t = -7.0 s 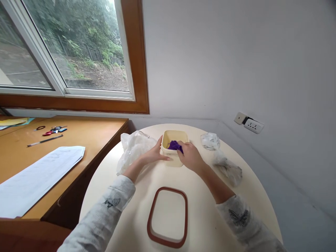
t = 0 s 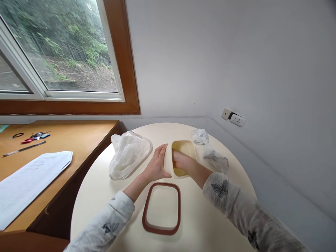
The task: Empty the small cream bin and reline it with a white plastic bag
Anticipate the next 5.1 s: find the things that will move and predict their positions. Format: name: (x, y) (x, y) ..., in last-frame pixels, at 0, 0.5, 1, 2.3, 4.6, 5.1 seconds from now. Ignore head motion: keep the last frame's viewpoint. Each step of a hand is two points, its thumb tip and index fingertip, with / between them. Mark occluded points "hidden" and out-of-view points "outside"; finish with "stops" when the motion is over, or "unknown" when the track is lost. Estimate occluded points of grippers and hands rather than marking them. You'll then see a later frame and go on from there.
purple cloth: hidden (178, 141) (176, 146) (175, 165) (162, 156) (171, 140)
small cream bin: (180, 158) (177, 155) (180, 159) (174, 153) (163, 151) (162, 153)
left hand: (171, 174)/(167, 145) (171, 171)/(165, 143) (171, 173)/(168, 145) (168, 169)/(163, 140) (164, 161)/(146, 139) (160, 163)/(149, 136)

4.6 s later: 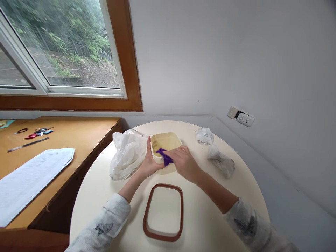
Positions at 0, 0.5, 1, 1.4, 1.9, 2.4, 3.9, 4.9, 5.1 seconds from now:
purple cloth: (165, 157) (174, 139) (190, 143) (192, 172) (190, 189) (189, 173) (164, 193) (165, 208) (169, 196)
brown square bin rim: (164, 212) (164, 212) (164, 212) (164, 212) (158, 220) (162, 211) (157, 221) (145, 184) (147, 187)
left hand: (167, 162)/(148, 138) (163, 165)/(151, 134) (162, 161)/(150, 134) (154, 180)/(151, 181) (154, 191)/(151, 195) (158, 183)/(157, 190) (157, 181)/(151, 196) (127, 181)/(127, 198) (129, 185)/(128, 202)
right hand: (174, 157)/(163, 153) (186, 141)/(171, 136) (193, 140)/(188, 142) (198, 164)/(189, 163) (190, 182)/(200, 189) (194, 168)/(186, 170) (170, 187)/(163, 180) (168, 193)/(166, 198) (174, 186)/(170, 190)

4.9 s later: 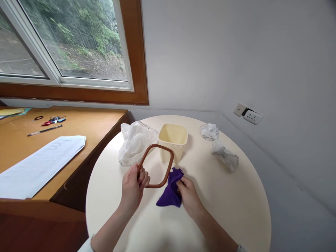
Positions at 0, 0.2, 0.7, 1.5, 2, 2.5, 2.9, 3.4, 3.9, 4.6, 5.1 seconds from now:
purple cloth: (172, 190) (175, 180) (175, 180) (198, 180) (186, 177) (177, 170) (174, 169) (172, 171) (173, 173) stops
brown square bin rim: (155, 166) (157, 169) (163, 180) (160, 181) (165, 186) stops
left hand: (139, 163)/(139, 177) (140, 166)/(140, 181) (149, 163)/(149, 179) (157, 167)/(156, 166) (162, 166)/(162, 165) (178, 162)/(174, 168) (169, 164)/(169, 164) (169, 158)/(170, 161) (171, 160)/(169, 161) (173, 162)/(177, 164) (175, 165)/(169, 167)
right hand: (174, 177)/(173, 182) (181, 172)/(176, 175) (176, 172)/(172, 168) (205, 167)/(197, 165) (188, 168)/(184, 165) (182, 162)/(174, 159) (180, 164)/(180, 154) (179, 165)/(176, 161) (176, 168)/(175, 166) (175, 170)/(172, 168) (176, 168)/(176, 166)

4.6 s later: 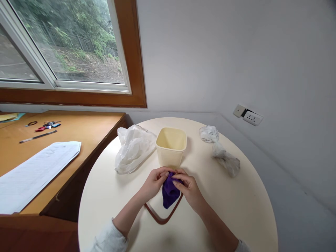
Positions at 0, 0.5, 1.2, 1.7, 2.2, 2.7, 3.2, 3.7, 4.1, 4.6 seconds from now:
purple cloth: (170, 189) (171, 187) (178, 179) (211, 173) (211, 187) (209, 185) (209, 185) (231, 189) (234, 193) (234, 193)
left hand: (171, 172)/(175, 174) (173, 175)/(167, 177) (173, 176)/(169, 177) (203, 181)/(206, 179) (205, 182)/(206, 180) (203, 179)/(200, 180) (199, 188)/(199, 190) (154, 179)/(153, 183) (151, 179)/(147, 183) (152, 181)/(149, 187)
right hand: (174, 181)/(170, 178) (175, 178)/(174, 176) (194, 179)/(194, 179) (225, 184)/(218, 183) (220, 185)/(219, 186) (220, 182)/(218, 178) (215, 196)/(207, 189) (240, 202)/(231, 192) (202, 198)/(193, 195) (178, 201)/(177, 204)

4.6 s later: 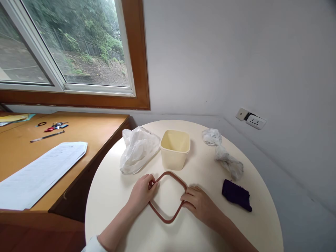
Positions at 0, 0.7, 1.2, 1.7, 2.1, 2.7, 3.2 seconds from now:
brown square bin rim: (167, 197) (197, 186) (198, 183) (201, 189) stops
large white plastic bag: (139, 149) (139, 149) (138, 149) (116, 154) (133, 192) (137, 219) (127, 182)
left hand: (158, 181)/(154, 187) (135, 162)/(134, 160) (120, 157)/(125, 154) (100, 129)/(105, 124) (114, 213)/(136, 200) (150, 159)/(147, 154) (118, 142)/(118, 142)
right hand: (183, 202)/(182, 205) (206, 203)/(206, 207) (204, 198)/(202, 199) (163, 185)/(158, 182) (161, 183)/(155, 184) (175, 187)/(162, 179) (186, 190)/(179, 188)

